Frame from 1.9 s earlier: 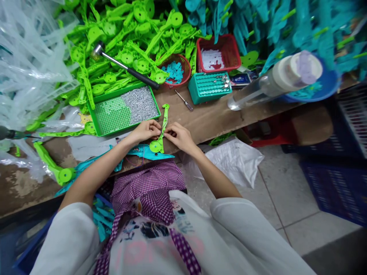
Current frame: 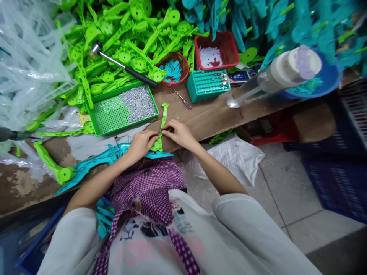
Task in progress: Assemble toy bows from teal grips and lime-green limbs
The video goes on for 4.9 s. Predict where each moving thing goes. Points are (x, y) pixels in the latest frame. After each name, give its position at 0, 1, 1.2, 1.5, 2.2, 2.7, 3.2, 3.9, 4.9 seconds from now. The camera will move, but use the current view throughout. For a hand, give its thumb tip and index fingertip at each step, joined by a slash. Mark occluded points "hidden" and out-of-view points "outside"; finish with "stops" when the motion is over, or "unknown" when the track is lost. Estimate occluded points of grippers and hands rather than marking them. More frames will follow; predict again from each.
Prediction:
left hand: (156, 138)/(161, 135) (156, 145)/(161, 137) (157, 144)/(161, 137) (157, 142)/(161, 136) (152, 147)/(158, 140) (153, 146)/(159, 145) (146, 146)/(154, 144) stops
right hand: (163, 132)/(163, 131) (162, 132)/(164, 131) (162, 132)/(163, 131) (162, 132)/(163, 131) (162, 133)/(163, 131) (161, 133)/(163, 132) (164, 137)/(160, 135) (166, 128)/(163, 123) (166, 129)/(164, 125)

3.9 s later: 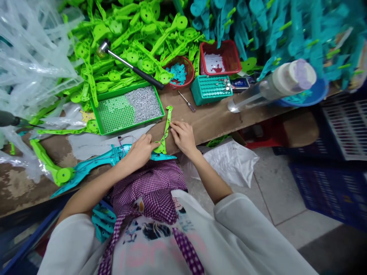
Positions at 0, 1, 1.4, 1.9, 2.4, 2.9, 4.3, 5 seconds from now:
left hand: (149, 146)/(159, 143) (150, 146)/(159, 144) (149, 146)/(159, 144) (150, 146)/(158, 142) (150, 150)/(153, 146) (147, 157)/(151, 152) (142, 149)/(143, 152) (149, 153)/(154, 145)
right hand: (171, 129)/(167, 124) (171, 130)/(168, 126) (173, 130)/(168, 125) (172, 132)/(167, 127) (163, 142)/(158, 142) (164, 147)/(156, 145) (153, 155)/(148, 152) (186, 98)/(178, 90)

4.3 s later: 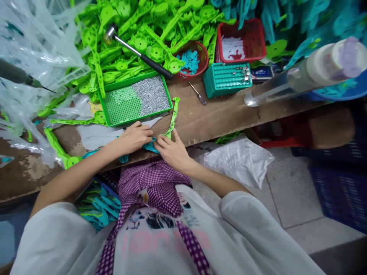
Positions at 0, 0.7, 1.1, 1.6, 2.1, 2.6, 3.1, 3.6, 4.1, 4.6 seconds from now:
left hand: (147, 142)/(148, 145) (154, 147)/(160, 138) (143, 141)/(148, 135) (157, 143)/(159, 140) (154, 143)/(156, 140) (152, 144)/(156, 144) (161, 136)/(164, 131) (165, 136)/(170, 124) (168, 136)/(171, 122) (163, 136)/(174, 121)
right hand: (159, 148)/(153, 145) (197, 86)/(188, 77) (156, 144)/(153, 143) (169, 136)/(165, 135) (167, 137)/(161, 138) (167, 136)/(162, 134) (179, 132)/(172, 128) (180, 122)/(173, 115) stops

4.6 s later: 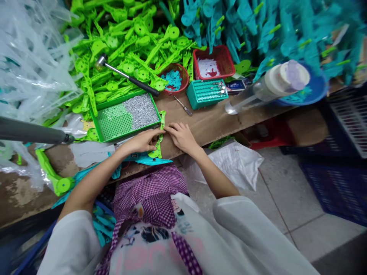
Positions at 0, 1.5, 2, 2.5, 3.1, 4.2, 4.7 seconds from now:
lime-green bow limb: (161, 134) (160, 134) (155, 146) (156, 149) (159, 137) stops
clear plastic limb cover: hidden hidden hidden (63, 119) (177, 132) (177, 130) (172, 137)
left hand: (155, 148)/(165, 133) (155, 149)/(164, 134) (152, 151)/(161, 139) (153, 152)/(159, 144) (154, 149)/(165, 134) stops
right hand: (169, 133)/(163, 128) (170, 131)/(161, 126) (84, 120)/(88, 122) (67, 123)/(70, 119) (188, 130)/(177, 124) (175, 128)/(183, 126) (171, 133)/(174, 134)

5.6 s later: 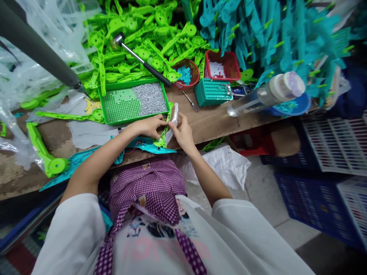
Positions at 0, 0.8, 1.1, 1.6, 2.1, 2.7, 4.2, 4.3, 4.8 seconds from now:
left hand: (159, 137)/(171, 126) (158, 137)/(163, 133) (158, 137)/(163, 132) (159, 137)/(171, 124) (160, 137)/(170, 117) stops
right hand: (170, 122)/(175, 114) (163, 133)/(162, 133) (163, 132)/(161, 130) (179, 115)/(178, 112) (173, 120)/(173, 115) (172, 118)/(170, 110) (175, 121)/(174, 109) (173, 118)/(176, 105) (172, 113)/(170, 108)

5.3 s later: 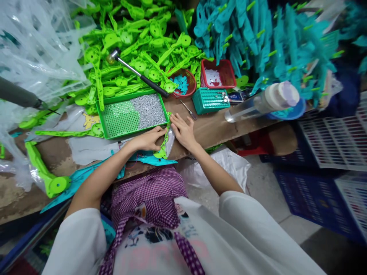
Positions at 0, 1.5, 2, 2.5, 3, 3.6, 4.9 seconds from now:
left hand: (159, 149)/(169, 130) (159, 148)/(172, 137) (159, 148)/(173, 136) (159, 148)/(174, 136) (158, 149)/(173, 136) (160, 150)/(173, 136) (166, 154)/(173, 138)
right hand: (172, 125)/(166, 117) (171, 123)/(166, 118) (180, 113)/(177, 113) (165, 117)/(174, 117) (168, 114)/(176, 120) (168, 115)/(174, 119) (181, 108)/(175, 109)

